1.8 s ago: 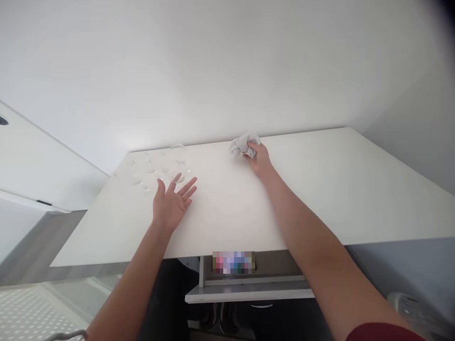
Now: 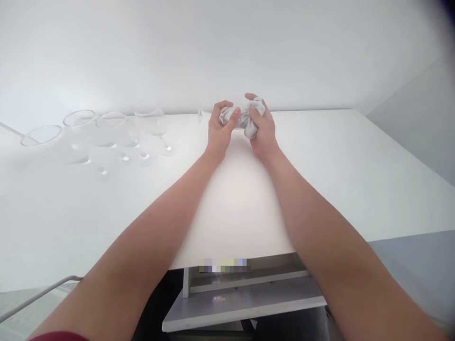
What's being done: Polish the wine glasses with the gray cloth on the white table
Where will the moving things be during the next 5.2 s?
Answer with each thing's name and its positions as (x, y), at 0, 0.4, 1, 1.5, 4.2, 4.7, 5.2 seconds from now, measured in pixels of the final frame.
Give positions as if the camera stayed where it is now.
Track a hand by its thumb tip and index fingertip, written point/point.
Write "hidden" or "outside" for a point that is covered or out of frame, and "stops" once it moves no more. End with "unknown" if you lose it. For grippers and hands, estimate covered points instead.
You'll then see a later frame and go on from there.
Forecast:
left hand: (239, 107)/(233, 107) (224, 106)/(226, 109) stops
right hand: (251, 102)/(247, 100) (240, 109)/(240, 96) (240, 111)/(239, 103) (232, 116)/(237, 99) (251, 108)/(248, 105) (252, 108)/(249, 101) (248, 110)/(247, 103)

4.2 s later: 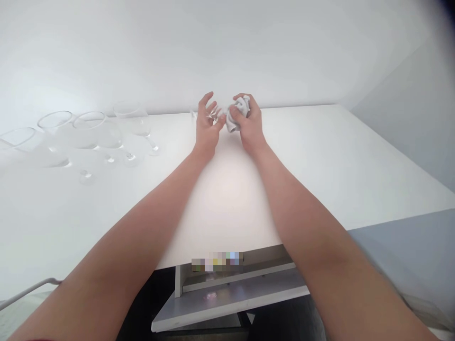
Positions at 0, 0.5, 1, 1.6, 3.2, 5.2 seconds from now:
gray cloth: (237, 113) (238, 112) (235, 113) (236, 112) (260, 111) (242, 99)
clear wine glass: hidden (217, 114) (215, 117) (216, 118) (249, 123) (237, 114)
right hand: (235, 104)/(234, 102) (236, 104)/(235, 98) (233, 106)/(233, 100) (235, 104)/(236, 100) (263, 97)/(264, 101) (251, 91)/(238, 107)

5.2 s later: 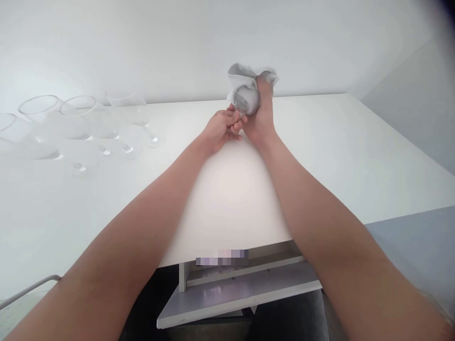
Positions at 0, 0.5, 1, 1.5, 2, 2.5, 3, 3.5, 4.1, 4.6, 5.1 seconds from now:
gray cloth: (249, 85) (254, 87) (254, 83) (238, 91) (248, 86) (238, 96) (235, 104) (233, 105) (257, 97) (246, 97) (247, 100)
clear wine glass: (243, 102) (247, 103) (247, 103) (241, 100) (245, 97) (235, 94) (227, 89) (222, 86) (217, 88) (217, 95) (219, 96)
left hand: (241, 112)/(242, 123) (244, 116)/(248, 127) (245, 115)/(246, 126) (237, 115)/(240, 120) (239, 105)/(239, 111) (223, 82)/(234, 95) unknown
right hand: (260, 75)/(244, 94) (278, 64)/(250, 87) (263, 74)/(243, 100) (236, 85)/(242, 104) (252, 72)/(243, 93) (235, 92)/(236, 100) (231, 93)/(232, 108) (228, 98)/(231, 110) (249, 99)/(258, 94) (270, 70)/(247, 84) (261, 72)/(246, 90)

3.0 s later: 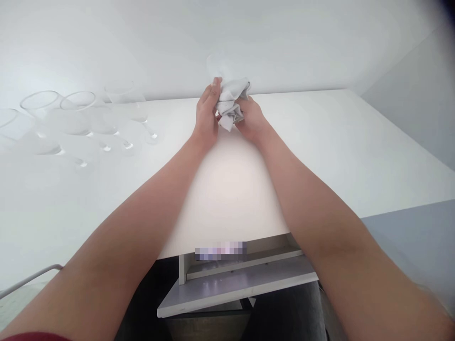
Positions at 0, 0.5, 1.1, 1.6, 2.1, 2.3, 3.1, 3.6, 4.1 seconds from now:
gray cloth: (232, 99) (230, 100) (255, 93) (243, 92) (245, 95) (242, 94) (241, 99) (246, 99) (236, 100)
clear wine glass: (224, 83) (219, 81) (214, 83) (214, 90) (217, 91) (217, 91) (216, 90) (219, 88) (213, 82)
right hand: (228, 87)/(230, 103) (226, 92)/(228, 105) (247, 94)/(256, 89) (267, 64)/(244, 79) (258, 66)/(244, 85) (251, 71)/(246, 82) (245, 78)/(246, 89) (256, 66)/(244, 90) (237, 79)/(237, 92)

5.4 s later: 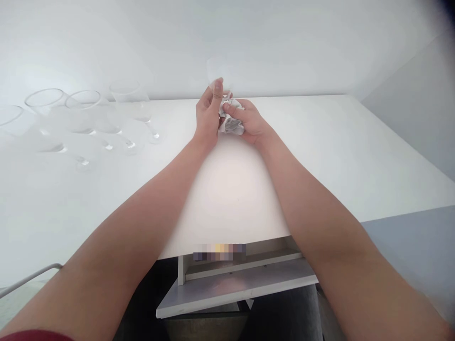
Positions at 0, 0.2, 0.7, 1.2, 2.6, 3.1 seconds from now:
gray cloth: (231, 117) (229, 109) (236, 102) (234, 110) (258, 108) (254, 110)
clear wine glass: (220, 83) (220, 83) (220, 81) (224, 77) (260, 96) (258, 98)
left hand: (218, 76)/(226, 81) (225, 81)/(224, 74) (221, 77)/(220, 70) unknown
right hand: (223, 100)/(223, 113) (216, 102)/(224, 110) (226, 90)/(234, 109) (220, 102)/(223, 105) (254, 117)/(257, 110) (253, 118)/(254, 113)

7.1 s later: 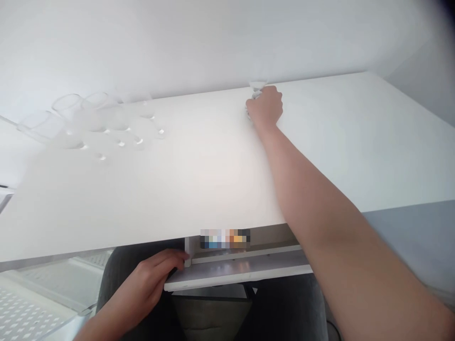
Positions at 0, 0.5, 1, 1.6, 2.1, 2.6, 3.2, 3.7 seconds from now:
gray cloth: hidden (256, 101) (256, 103) (256, 105) (255, 105) (258, 101) (262, 119) (209, 111)
clear wine glass: (146, 110) (146, 110) (146, 110) (146, 110) (143, 114) (150, 111) (184, 102) (183, 101)

